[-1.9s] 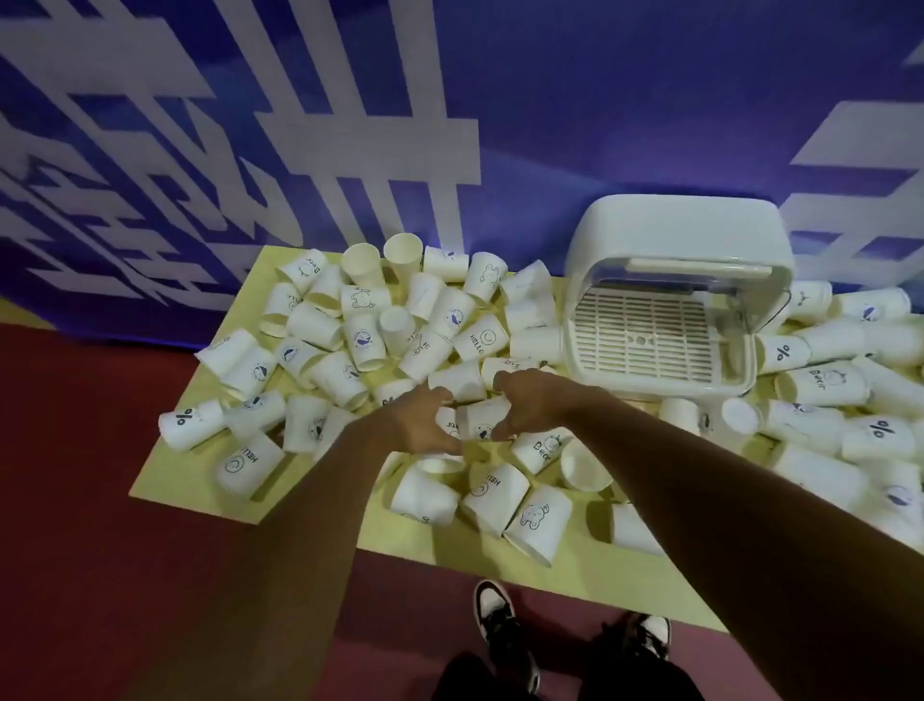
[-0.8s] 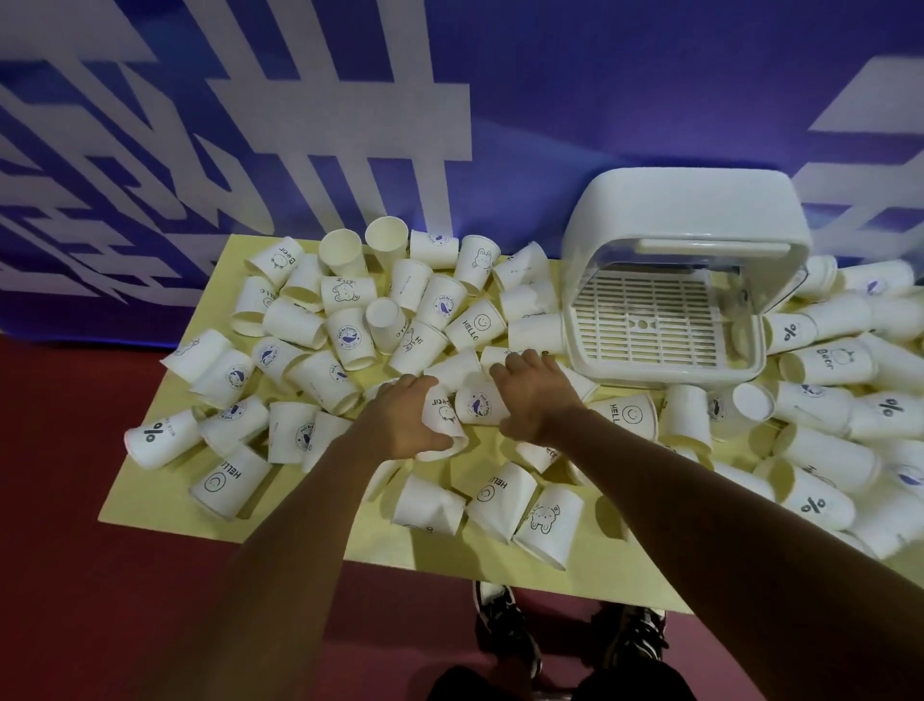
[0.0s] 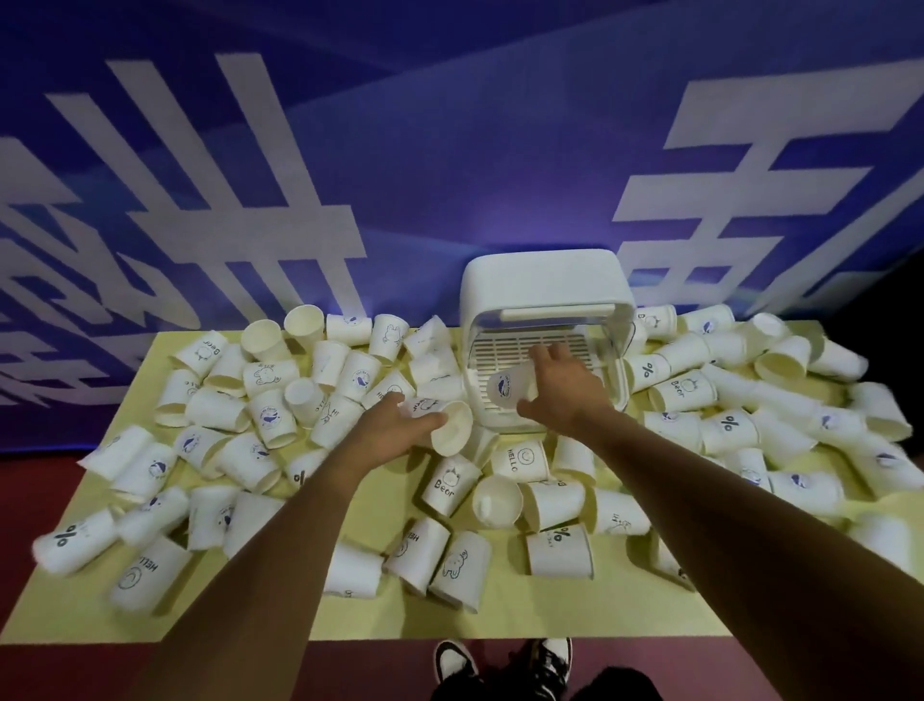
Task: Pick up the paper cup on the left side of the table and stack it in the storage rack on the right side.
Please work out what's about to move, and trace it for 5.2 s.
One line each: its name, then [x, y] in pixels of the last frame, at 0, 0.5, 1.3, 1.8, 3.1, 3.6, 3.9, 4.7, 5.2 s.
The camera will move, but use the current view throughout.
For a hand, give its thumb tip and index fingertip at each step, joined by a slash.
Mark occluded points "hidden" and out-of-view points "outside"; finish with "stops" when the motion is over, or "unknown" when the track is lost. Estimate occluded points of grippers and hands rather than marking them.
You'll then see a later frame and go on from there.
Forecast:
white paper cup with blue logo: [511, 384] [522, 380] [504, 384] [492, 388] hidden hidden hidden hidden hidden
white paper cup with animal drawing: [440, 423] [453, 416] [464, 385] [515, 362] [506, 384] stops
white paper cup with percent sign: [305, 470] [305, 470] [305, 470] [305, 470] [305, 470] [303, 476] [302, 477] [315, 450] [447, 392]
plain white paper cup: [254, 523] [254, 523] [254, 523] [254, 523] hidden [251, 511] [258, 506] [268, 478] [375, 422]
left hand: [444, 414]/[413, 397] [460, 400]/[429, 409] [448, 373]/[451, 392] [435, 404]/[433, 411] [286, 500]/[267, 493] [245, 532]/[234, 520] [257, 529]/[241, 511] [279, 494]/[252, 483] [386, 440]/[363, 419]
right hand: [516, 406]/[531, 353] [521, 402]/[522, 357] [452, 413]/[467, 360] [498, 383]/[520, 339] [347, 462]/[361, 414] [292, 492]/[321, 465] [288, 492]/[326, 465] [302, 468]/[337, 443] [431, 420]/[460, 384]

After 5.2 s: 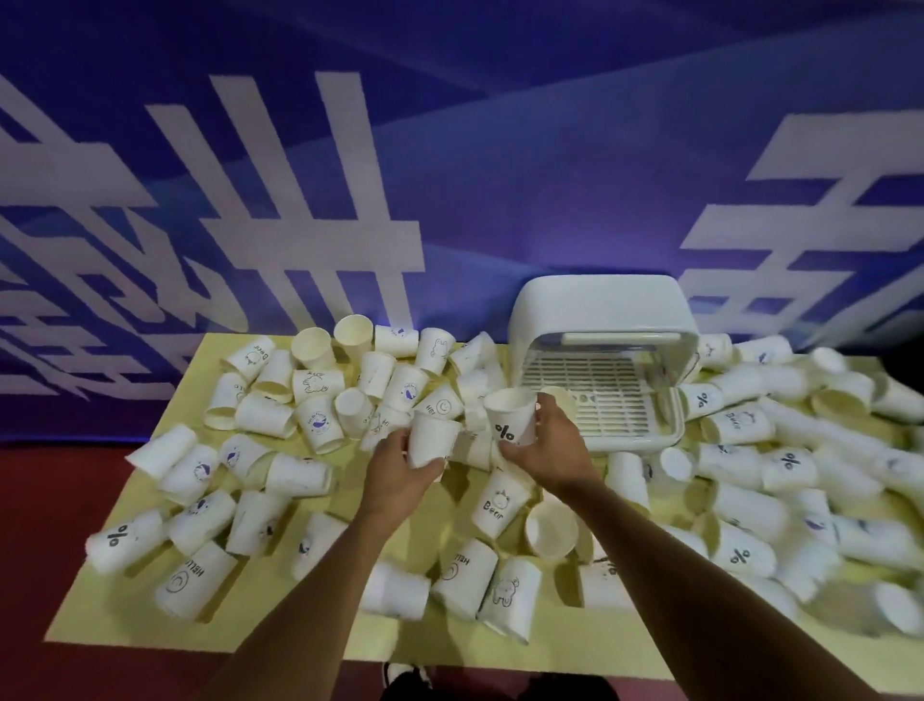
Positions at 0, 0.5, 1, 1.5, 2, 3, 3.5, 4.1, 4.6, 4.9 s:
white paper cup with percent sign: [510, 415] [563, 391] [557, 385] [561, 386] [560, 404] hidden hidden hidden hidden hidden
plain white paper cup: [432, 439] [475, 441] [485, 442] [493, 445] [491, 436] [566, 393] [558, 404] stops
white HELLO smiley paper cup: [195, 580] [195, 580] [195, 580] [195, 580] [195, 580] [195, 580] [195, 580] [195, 580] [201, 569] [210, 566]
left hand: [444, 460]/[419, 435] [487, 462]/[462, 434] [495, 466]/[475, 442] [504, 467]/[488, 444] [503, 457]/[483, 434] [500, 460]/[482, 436] [471, 468]/[452, 446] [294, 518]/[271, 511] [196, 587]/[171, 568] [201, 586]/[179, 563]
right hand: [496, 444]/[523, 408] [552, 419]/[578, 383] [553, 422]/[580, 389] [551, 399]/[585, 364] [558, 409]/[579, 386] [549, 411]/[581, 379] [513, 419]/[533, 387] [354, 470]/[368, 432] [245, 537]/[269, 505] [236, 524]/[287, 510]

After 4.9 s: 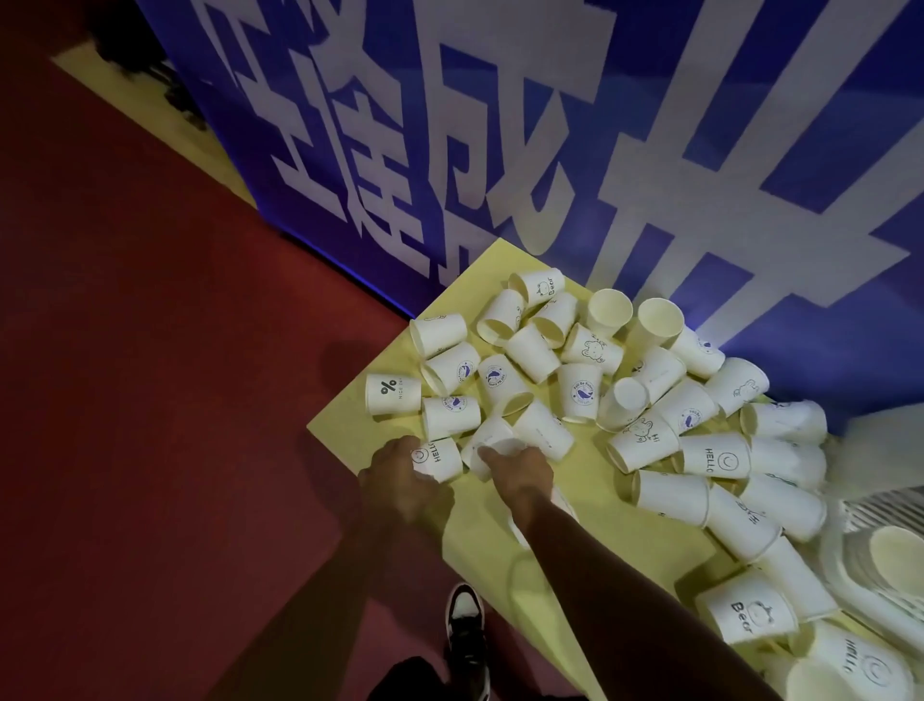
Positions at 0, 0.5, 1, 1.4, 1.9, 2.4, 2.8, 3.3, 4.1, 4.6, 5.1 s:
white paper cup with small print: [488, 444] [489, 443] [551, 453] [751, 496] outside outside outside outside hidden hidden hidden
white HELLO smiley paper cup: [436, 460] [439, 463] [476, 467] [595, 458] [727, 523] [735, 537] [781, 543] [856, 556] [903, 546] [903, 560] [903, 560]
left hand: [430, 477]/[418, 442] [436, 488]/[421, 446] [484, 496]/[459, 458] [615, 494]/[580, 458] [759, 560]/[718, 500] [767, 569]/[723, 521] [843, 564]/[782, 529] [881, 530]/[856, 547] [804, 537]/[775, 544] [760, 520]/[736, 526] [524, 437]/[513, 455]
right hand: [479, 444]/[513, 455] [473, 437]/[505, 449] [533, 447]/[547, 459] [724, 492]/[739, 485] outside [909, 574]/outside [867, 607]/[902, 548] [889, 612]/outside [909, 578]/outside [822, 549]/[864, 514] [602, 464]/[624, 416]

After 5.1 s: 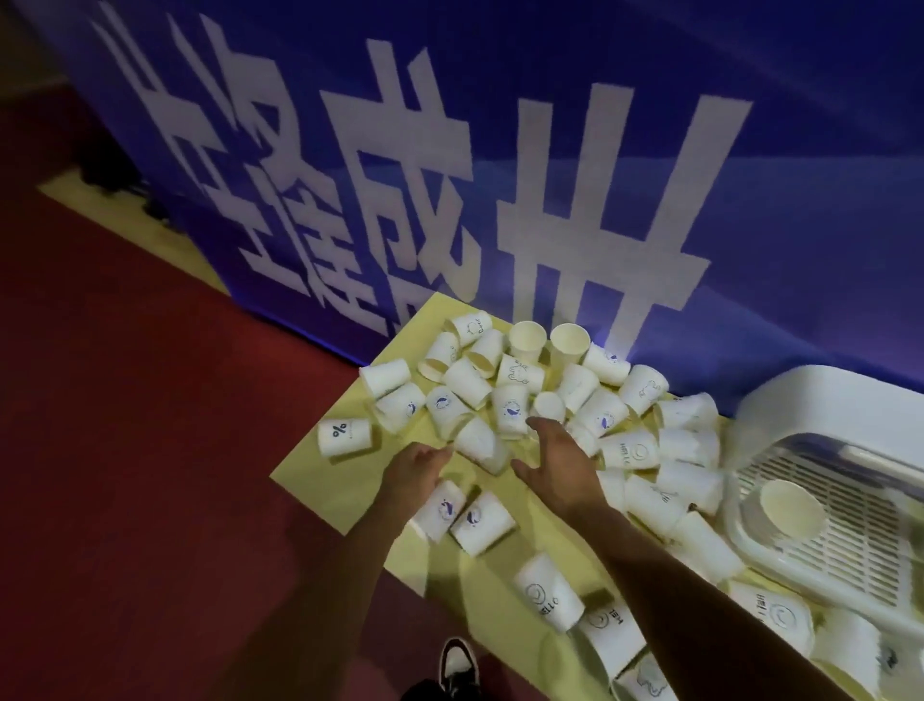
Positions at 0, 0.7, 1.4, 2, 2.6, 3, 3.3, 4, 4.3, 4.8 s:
white paper cup with blue logo: [400, 406] [400, 406] [382, 426] [471, 374] [775, 464] [834, 496] [807, 503] [840, 510] hidden hidden
white paper cup with percent sign: [345, 437] [347, 430] [347, 441] [412, 408] [610, 444] [648, 483] [649, 488] [758, 505] [821, 502] [791, 500]
left hand: [448, 447]/[441, 465] [344, 440]/[335, 416] [345, 456]/[330, 430] [422, 426]/[395, 402] [629, 467]/[599, 422] [668, 501]/[656, 441] [677, 500]/[649, 453] [771, 483]/[738, 497] [731, 486]/[709, 500] [682, 482]/[665, 489]
right hand: [514, 460]/[530, 418] [396, 435]/[394, 389] [397, 428]/[378, 405] [459, 395]/[482, 363] [738, 473]/[798, 461] [793, 509]/[853, 483] [769, 510]/[835, 492] [762, 517]/[793, 498] [816, 519]/[893, 492] [790, 518]/[858, 491]

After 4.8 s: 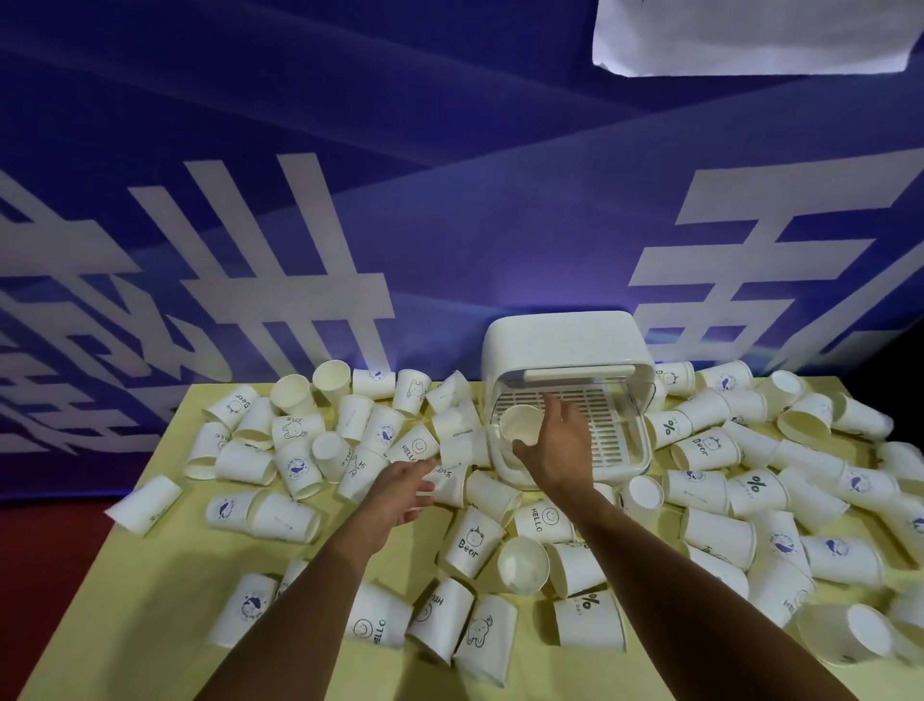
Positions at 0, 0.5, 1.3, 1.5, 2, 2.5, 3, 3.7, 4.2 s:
white paper cup with blue logo: [244, 608] [244, 608] [249, 603] [252, 602] [246, 585] [358, 504] [428, 492] [465, 473] [523, 418]
white paper cup with blue logo: [293, 577] [293, 577] [289, 601] [294, 601] [296, 561] [411, 451] [525, 428] [522, 429] hidden
left hand: [433, 459]/[430, 471] [350, 511]/[343, 519] [253, 635]/[219, 609] [254, 629]/[227, 606] [251, 608]/[213, 597] [360, 522]/[328, 500] [420, 491]/[395, 473] [455, 461]/[433, 453] [473, 454]/[464, 462]
right hand: [515, 443]/[546, 401] [406, 493]/[413, 451] [308, 600]/[278, 554] [310, 604]/[286, 558] [294, 579]/[317, 531] [405, 466]/[438, 431] [522, 444]/[548, 396] [479, 499]/[477, 443] [512, 446]/[538, 410]

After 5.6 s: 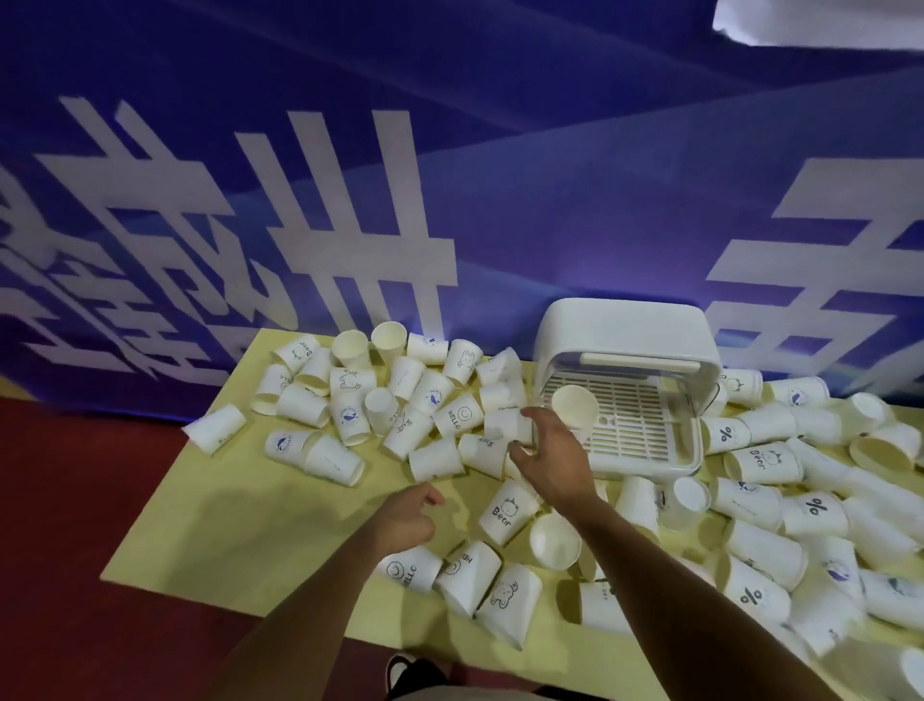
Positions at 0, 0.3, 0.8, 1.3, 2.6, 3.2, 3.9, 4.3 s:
white HELLO smiley paper cup: [411, 567] [419, 569] [393, 544] [362, 527] [452, 471] [480, 482] [506, 435] [555, 402]
plain white paper cup: [435, 461] [435, 461] [435, 461] [427, 467] [549, 408] [582, 402] [574, 406] hidden
left hand: [422, 531]/[444, 502] [403, 571]/[421, 526] [388, 555]/[384, 516] [354, 520]/[346, 514] [449, 464]/[437, 452] [489, 478]/[456, 455] [507, 430]/[486, 411] [529, 412]/[513, 398]
right hand: [510, 444]/[523, 412] [473, 487]/[478, 447] [441, 483]/[436, 440] [442, 462]/[433, 446] [535, 425]/[577, 400] [570, 419]/[601, 373] [516, 458]/[526, 410] [545, 427]/[568, 390]

